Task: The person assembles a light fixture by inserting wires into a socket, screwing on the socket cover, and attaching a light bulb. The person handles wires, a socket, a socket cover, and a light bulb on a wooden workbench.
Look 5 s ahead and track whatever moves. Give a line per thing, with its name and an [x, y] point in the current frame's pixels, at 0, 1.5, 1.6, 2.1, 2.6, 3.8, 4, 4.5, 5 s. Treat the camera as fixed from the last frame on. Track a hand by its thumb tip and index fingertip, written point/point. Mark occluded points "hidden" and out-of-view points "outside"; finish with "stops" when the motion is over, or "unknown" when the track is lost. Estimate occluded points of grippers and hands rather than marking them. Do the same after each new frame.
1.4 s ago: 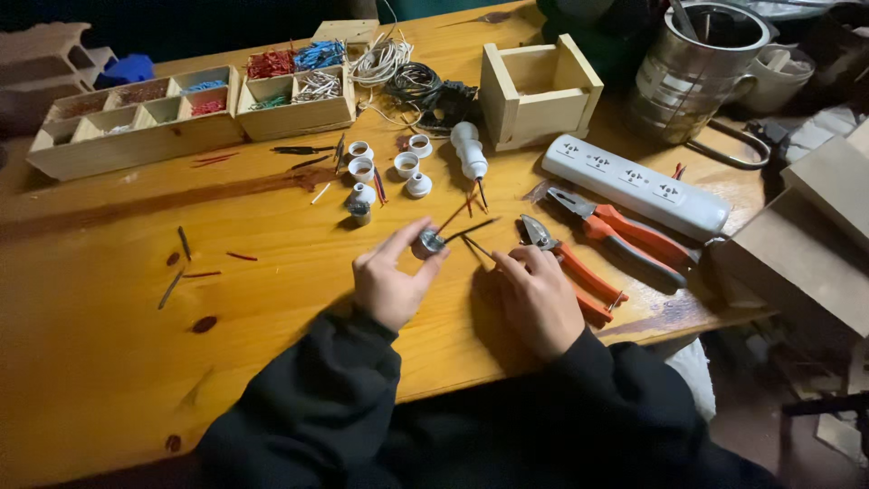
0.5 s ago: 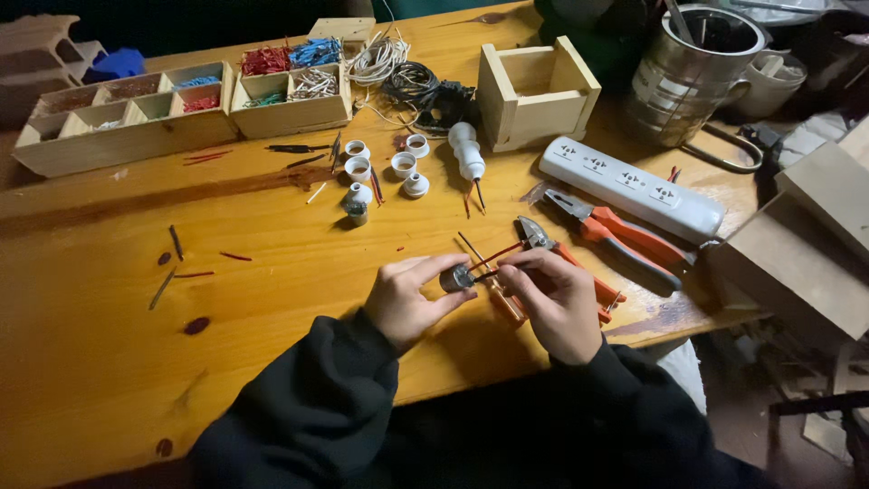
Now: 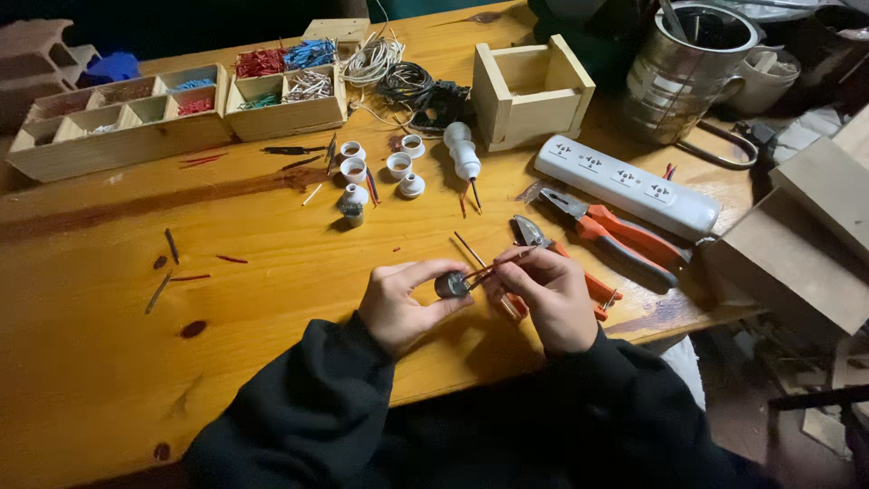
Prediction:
metal socket core with red and black wires: [452, 285] [453, 287] [453, 287] [469, 291] [458, 292] [449, 296] stops
wide white socket sleeve: [398, 164] [398, 164] [398, 164] [398, 164] [398, 164] [397, 173] [404, 171] [404, 195] [407, 225]
left hand: [474, 298]/[467, 265] [468, 297]/[464, 267] [469, 300]/[468, 266] [484, 314]/[483, 279] [465, 308]/[466, 287] [421, 267]/[412, 243] [420, 269]/[413, 245] stops
right hand: [502, 262]/[499, 259] [488, 280]/[492, 270] [491, 278]/[494, 264] [485, 280]/[487, 267] [471, 297]/[473, 274] [389, 193]/[373, 165] [407, 197]/[394, 159] [412, 215]/[410, 202] [422, 257]/[421, 242]

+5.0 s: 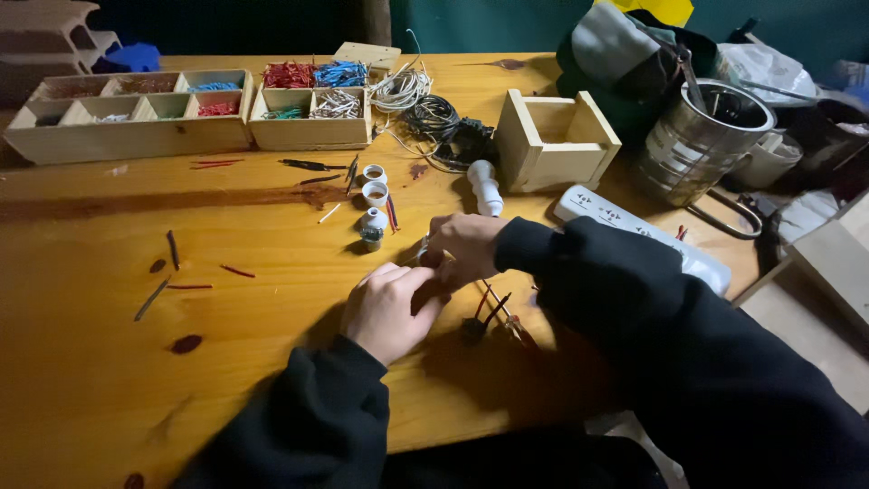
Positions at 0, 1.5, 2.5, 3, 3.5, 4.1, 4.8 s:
white domed socket cap: hidden [522, 285] [503, 300] stops
left hand: [438, 300]/[437, 277] [508, 307]/[498, 307] [486, 325]/[485, 322] [484, 330]/[494, 299] [493, 328]/[499, 304] [490, 322]/[492, 307] [489, 329]/[496, 313]
right hand: [439, 286]/[438, 270] [512, 308]/[527, 252] [487, 319]/[500, 285] [487, 321]/[495, 287] stops

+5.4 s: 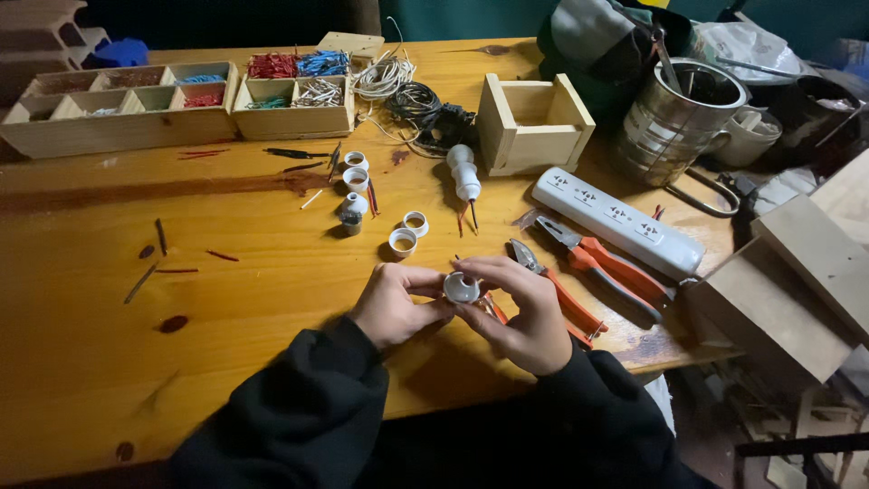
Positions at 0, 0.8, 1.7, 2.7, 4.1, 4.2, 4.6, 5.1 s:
white domed socket cap: [462, 287] [460, 286] [459, 294] [481, 273] [480, 277] [480, 276] [479, 279] [478, 272]
left hand: [465, 308]/[473, 291] [457, 309]/[462, 300] [460, 317]/[464, 297] [461, 288]/[464, 267] [462, 291]/[460, 271] [464, 290]/[461, 271] [463, 295]/[460, 270] [462, 287]/[458, 258]
right hand: [452, 308]/[457, 263] [458, 303]/[464, 263] [458, 307]/[458, 278] [494, 272]/[490, 254] [476, 300]/[477, 260] [475, 302]/[477, 261] [472, 304]/[475, 261] [479, 285]/[479, 259]

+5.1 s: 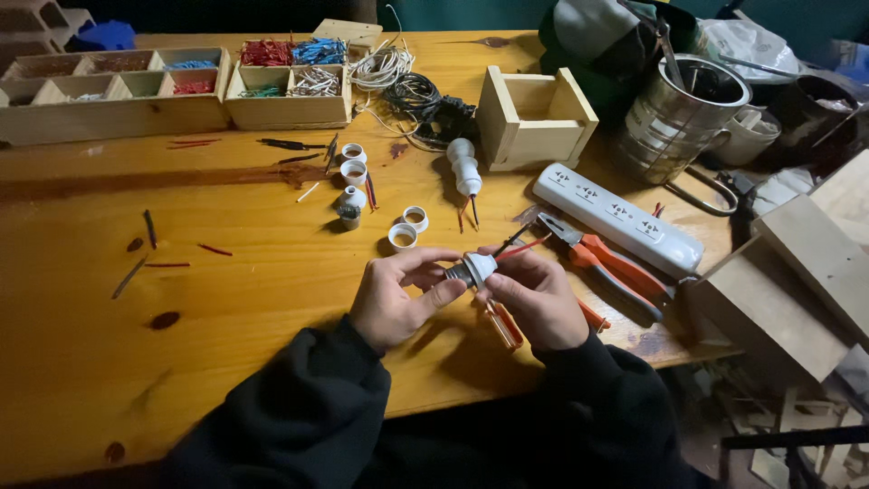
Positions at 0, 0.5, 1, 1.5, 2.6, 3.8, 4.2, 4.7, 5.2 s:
metal socket core with red and black wires: [460, 274] [464, 280] [477, 286] [466, 284] [477, 280] [462, 274] stops
left hand: [464, 284]/[460, 254] [460, 281]/[462, 269] [457, 278]/[465, 262] [450, 269]/[461, 258] [480, 304]/[472, 264] [469, 287]/[457, 261] stops
right hand: [480, 281]/[480, 254] [484, 281]/[480, 259] [497, 264]/[482, 263] [482, 283]/[473, 249] [490, 268]/[493, 247] [484, 289]/[485, 254] [479, 294]/[486, 251] [492, 283]/[492, 256] [494, 284]/[491, 259]

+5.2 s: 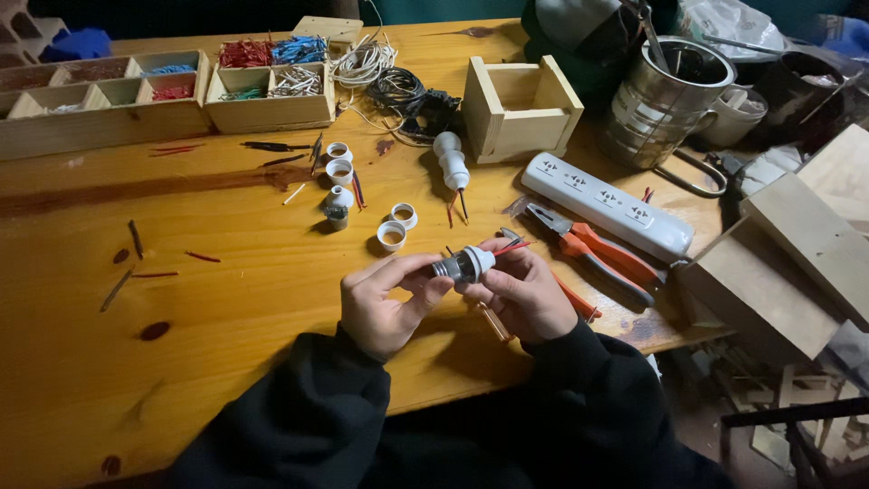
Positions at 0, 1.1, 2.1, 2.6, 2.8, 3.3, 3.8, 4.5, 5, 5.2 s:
metal socket core with red and black wires: [448, 269] [451, 275] [461, 271] [470, 275] [468, 275] [455, 277] [458, 282] [438, 278] [453, 297] [451, 295]
white domed socket cap: [477, 262] [472, 269] [465, 251] [462, 260] [459, 260] [454, 259] [455, 262] [443, 263] [461, 289] [459, 287]
left hand: [453, 278]/[440, 258] [455, 285]/[450, 259] [465, 292]/[451, 253] [462, 286]/[453, 250] [445, 271]/[451, 253] [437, 275]/[446, 253] [440, 277]/[452, 256] [453, 279]/[441, 244] [468, 298]/[474, 269] [469, 298]/[471, 266]
right hand: [482, 278]/[479, 253] [473, 289]/[473, 256] [482, 256]/[469, 235] [481, 267]/[465, 249] [479, 265]/[460, 247] [472, 270]/[459, 246] [469, 282]/[459, 252] [462, 280]/[457, 259] [470, 272]/[477, 226] [465, 268]/[474, 247]

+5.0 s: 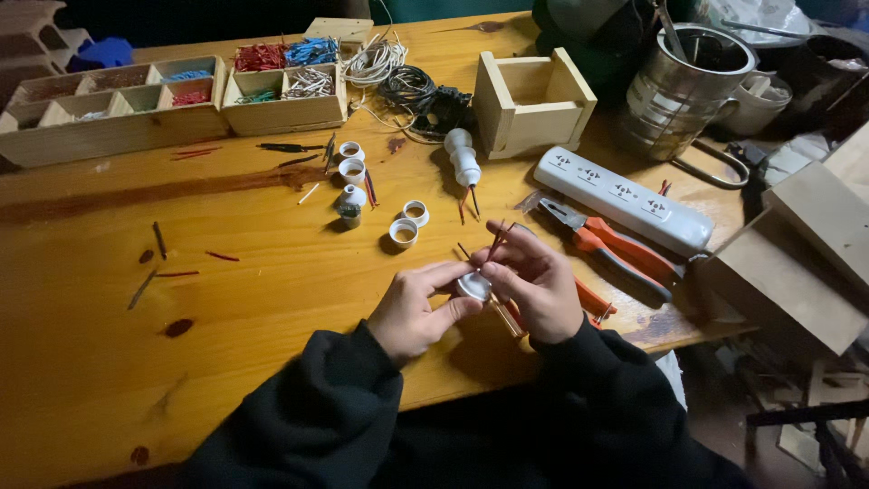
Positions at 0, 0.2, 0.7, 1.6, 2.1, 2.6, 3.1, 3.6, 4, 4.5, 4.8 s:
metal socket core with red and black wires: [466, 293] [463, 292] [460, 287] [455, 286] [412, 245] [405, 231] [436, 235] [441, 244] [445, 246] [449, 251] [450, 254]
white domed socket cap: [474, 285] [471, 284] [467, 277] [464, 275] [398, 231] [388, 220] [414, 228] [424, 235] [428, 238] [430, 243] [430, 245]
wide white socket sleeve: [403, 232] [403, 232] [403, 232] [403, 232] [419, 238] [435, 243] [451, 248] [448, 253] [458, 256] [468, 255] [477, 254]
left hand: [480, 295]/[486, 265] [481, 294]/[483, 263] [478, 294]/[475, 261] [480, 288]/[471, 252] [412, 237]/[387, 225] [403, 227]/[385, 206] [429, 245]/[413, 214] [435, 247]/[422, 219] [422, 236]/[427, 225] [417, 235]/[424, 230] [416, 234]/[424, 235]
right hand: [483, 269]/[489, 223] [477, 264]/[486, 244] [485, 261]/[497, 256] [492, 256]/[497, 242] [446, 290]/[446, 271] [420, 269]/[421, 253] [444, 264]/[451, 205] [440, 271]/[443, 225] [439, 268]/[449, 229] [460, 272]/[457, 240] [471, 267]/[459, 243]

